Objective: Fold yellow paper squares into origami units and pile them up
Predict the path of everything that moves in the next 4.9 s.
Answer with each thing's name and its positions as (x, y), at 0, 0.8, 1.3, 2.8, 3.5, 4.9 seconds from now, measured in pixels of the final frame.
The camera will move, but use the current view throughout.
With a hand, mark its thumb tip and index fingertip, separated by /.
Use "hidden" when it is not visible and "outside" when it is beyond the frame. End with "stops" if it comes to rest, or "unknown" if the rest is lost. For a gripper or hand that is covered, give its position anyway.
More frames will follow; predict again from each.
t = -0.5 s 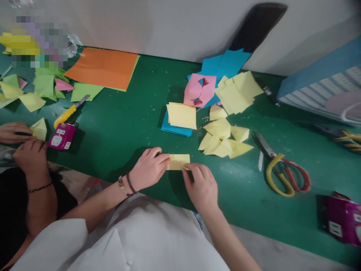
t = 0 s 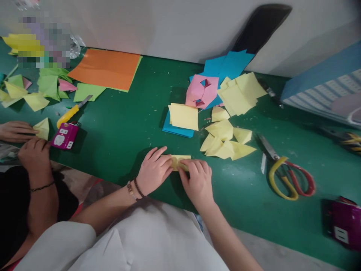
left hand: (172, 166)/(173, 163) (165, 168)/(171, 162) (162, 168)/(172, 171) (167, 171)/(171, 173) (162, 168)/(166, 173) (167, 174)/(172, 172)
right hand: (179, 166)/(180, 163) (186, 169)/(181, 164) (192, 182)/(184, 176) (189, 172)/(184, 172) (199, 172)/(195, 168) (183, 173)/(181, 171)

